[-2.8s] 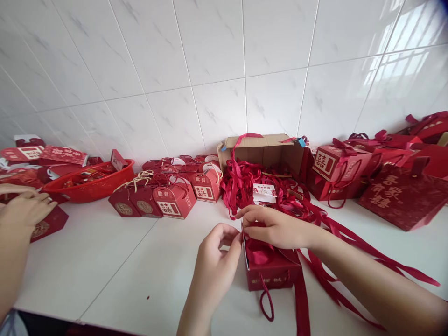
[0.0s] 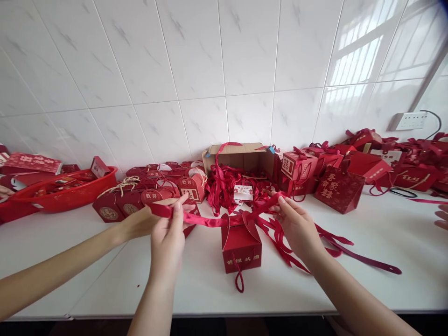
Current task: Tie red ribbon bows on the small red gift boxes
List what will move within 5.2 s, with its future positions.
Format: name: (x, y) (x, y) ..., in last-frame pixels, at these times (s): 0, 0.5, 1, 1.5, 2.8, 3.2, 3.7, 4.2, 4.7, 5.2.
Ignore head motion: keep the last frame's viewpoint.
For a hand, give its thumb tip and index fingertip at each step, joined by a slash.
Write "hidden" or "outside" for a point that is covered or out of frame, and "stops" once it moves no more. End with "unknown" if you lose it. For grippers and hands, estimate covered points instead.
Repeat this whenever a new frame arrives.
red satin ribbon: (227, 221) (225, 221) (230, 221) (246, 217) (246, 200) (246, 201) (231, 154) (235, 171) (228, 181) (235, 197)
right hand: (279, 198)/(274, 199) (276, 189)/(276, 190) (275, 174)/(272, 176) (262, 163)/(260, 175) (248, 151)/(243, 155) (248, 151)/(243, 156) (236, 165)/(233, 162) (236, 167)/(234, 182) (239, 186)/(223, 190) (276, 189)/(284, 204)

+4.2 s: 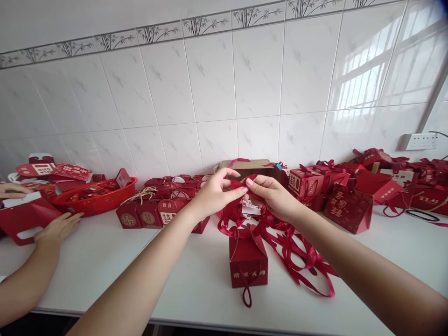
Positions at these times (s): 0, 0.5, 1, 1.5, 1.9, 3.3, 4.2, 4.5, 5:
red satin ribbon: (246, 185) (240, 193) (245, 208) (247, 237) (246, 237) (256, 240) (256, 239) (253, 234) (245, 234)
left hand: (247, 189)/(240, 179) (238, 192)/(238, 183) (211, 200)/(213, 191) (192, 250)/(195, 250) (240, 244)/(237, 232) (241, 245)/(231, 246) (247, 231)/(250, 231) (245, 226)/(243, 220) (234, 232)/(227, 234)
right hand: (248, 182)/(245, 194) (250, 197)/(236, 201) (282, 202)/(290, 217) (300, 234)/(300, 229) (252, 251)/(246, 223) (272, 234)/(274, 240) (263, 237)/(263, 242) (252, 232)/(250, 231) (248, 232)/(250, 240)

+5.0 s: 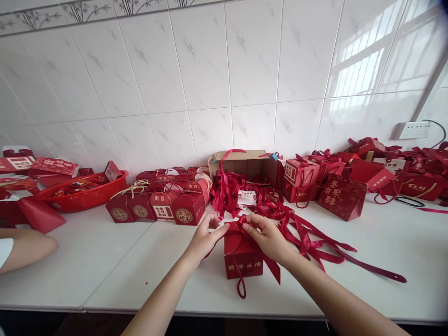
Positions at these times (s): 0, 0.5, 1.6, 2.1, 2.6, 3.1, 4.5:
small red gift box with cord handle: (243, 254) (243, 257) (241, 263) (240, 264) (240, 264) (237, 267) (236, 272)
red satin ribbon: (239, 226) (239, 227) (237, 228) (236, 230) (237, 230) (238, 235) (229, 240)
left hand: (228, 224)/(221, 226) (228, 229)/(212, 240) (232, 224)/(232, 228) (234, 232)/(229, 237) (232, 231)/(232, 234) (235, 233)/(236, 230) (224, 236)/(232, 239)
right hand: (242, 224)/(245, 231) (241, 225)/(241, 231) (241, 228)/(245, 231) (240, 234)/(237, 231) (238, 235)/(236, 240) (236, 229)/(237, 243) (249, 251)/(221, 249)

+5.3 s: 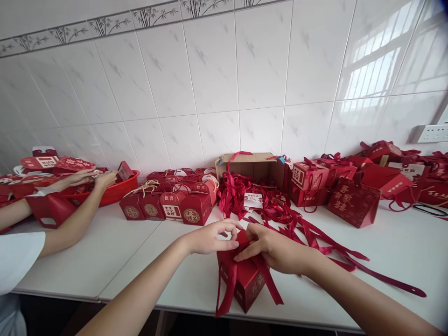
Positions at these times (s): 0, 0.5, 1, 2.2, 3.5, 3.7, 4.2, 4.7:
small red gift box with cord handle: (243, 275) (244, 275) (243, 275) (245, 277) (249, 281) stops
red satin ribbon: (239, 246) (239, 247) (241, 247) (241, 250) (252, 251) stops
left hand: (242, 246)/(233, 249) (241, 231)/(244, 239) (242, 236)/(236, 250) (251, 243)/(246, 245) (251, 246)/(239, 251) (251, 248)/(240, 250) (249, 246)/(244, 251) (251, 251)/(237, 254)
right hand: (257, 252)/(233, 262) (255, 250)/(234, 263) (257, 252)/(235, 263) (258, 255)/(238, 267) (258, 239)/(266, 247) (259, 239)/(268, 248) (262, 239)/(269, 249) (263, 237)/(267, 248)

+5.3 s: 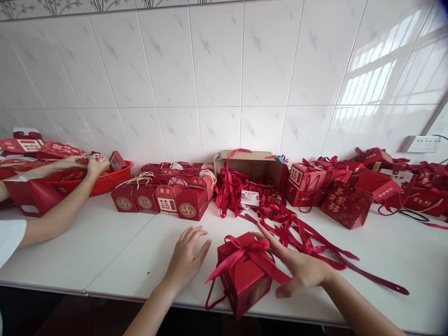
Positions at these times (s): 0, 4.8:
small red gift box with gold emblem: (191, 203) (197, 195)
left hand: (209, 242)/(209, 235) (206, 207)/(182, 187)
right hand: (280, 294)/(258, 225) (326, 271)/(325, 251)

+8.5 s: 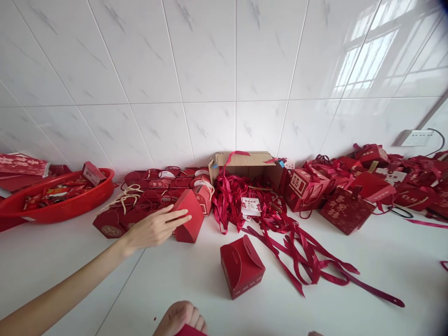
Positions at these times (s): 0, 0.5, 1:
red satin ribbon: (189, 331) (350, 312) hidden
left hand: (176, 228)/(184, 229) (167, 236)/(169, 224) (187, 219)/(168, 218)

